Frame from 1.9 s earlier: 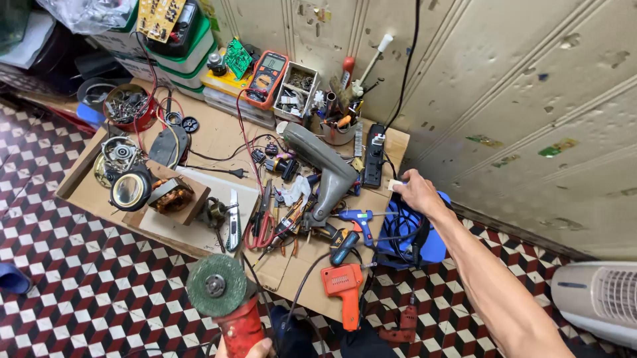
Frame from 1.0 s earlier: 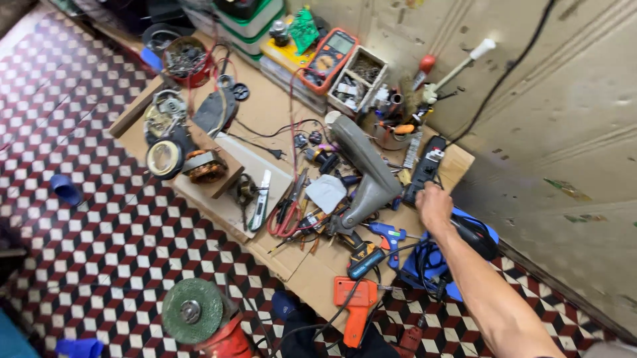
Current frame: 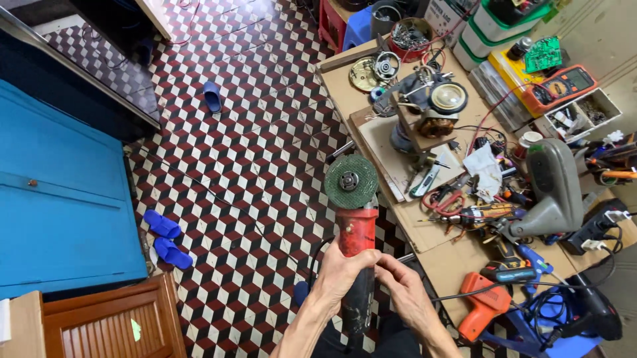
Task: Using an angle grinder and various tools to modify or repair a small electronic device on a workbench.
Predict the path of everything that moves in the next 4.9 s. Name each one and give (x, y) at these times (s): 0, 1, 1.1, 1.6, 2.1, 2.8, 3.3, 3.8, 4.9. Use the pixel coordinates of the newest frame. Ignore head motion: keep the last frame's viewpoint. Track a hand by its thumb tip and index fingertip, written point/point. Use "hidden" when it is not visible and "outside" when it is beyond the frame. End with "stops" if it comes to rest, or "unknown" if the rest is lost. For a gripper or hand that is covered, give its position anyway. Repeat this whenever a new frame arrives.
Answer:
red and black angle grinder: (356, 239) (284, 98) (286, 87) (283, 51) (285, 31) (286, 8) (282, 5) (296, 31) (327, 80)
thin bent metal rod: hidden hidden hidden hidden hidden hidden hidden (308, 83) (352, 74)
left hand: (374, 249)/(367, 237) (296, 89)/(299, 104) (297, 79)/(300, 94) (293, 46)/(293, 59) (290, 28)/(288, 33) (290, 3)/(297, 19) (284, 1)/(293, 20) (298, 24)/(305, 46) (331, 86)/(328, 87)
right hand: (377, 268)/(367, 257) (306, 136)/(310, 115) (306, 129)/(309, 106) (298, 101)/(300, 79) (282, 24)/(289, 40) (310, 38)/(318, 37) (301, 49)/(301, 55) (306, 82)/(307, 87) (348, 76)/(348, 81)

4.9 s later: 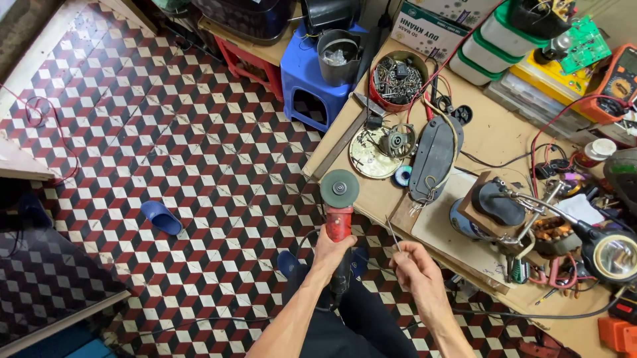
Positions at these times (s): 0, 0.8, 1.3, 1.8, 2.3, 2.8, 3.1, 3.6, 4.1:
thin bent metal rod: (396, 242) (376, 206) (373, 207) (371, 208) (372, 209) (373, 210) (373, 211) (372, 210) (379, 204)
right hand: (400, 255)/(394, 250) (378, 212)/(375, 210) (377, 210)/(371, 214) (375, 211)/(371, 216) (374, 212)/(372, 216) (374, 213)/(373, 217) (373, 214)/(374, 217) (373, 214)/(374, 216) (380, 206)/(379, 208)

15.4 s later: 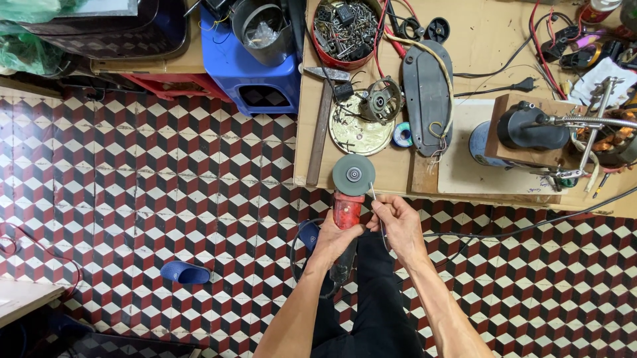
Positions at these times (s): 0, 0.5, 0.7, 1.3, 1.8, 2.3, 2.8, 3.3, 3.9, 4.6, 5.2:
right hand: (376, 202)/(370, 204) (382, 200)/(379, 202) (379, 199)/(379, 201) (378, 198)/(374, 203) (379, 198)/(373, 204) (380, 197)/(372, 203) (380, 198)/(370, 206) (386, 199)/(384, 203) (378, 197)/(375, 202) (379, 196)/(373, 203) (379, 197)/(370, 207)

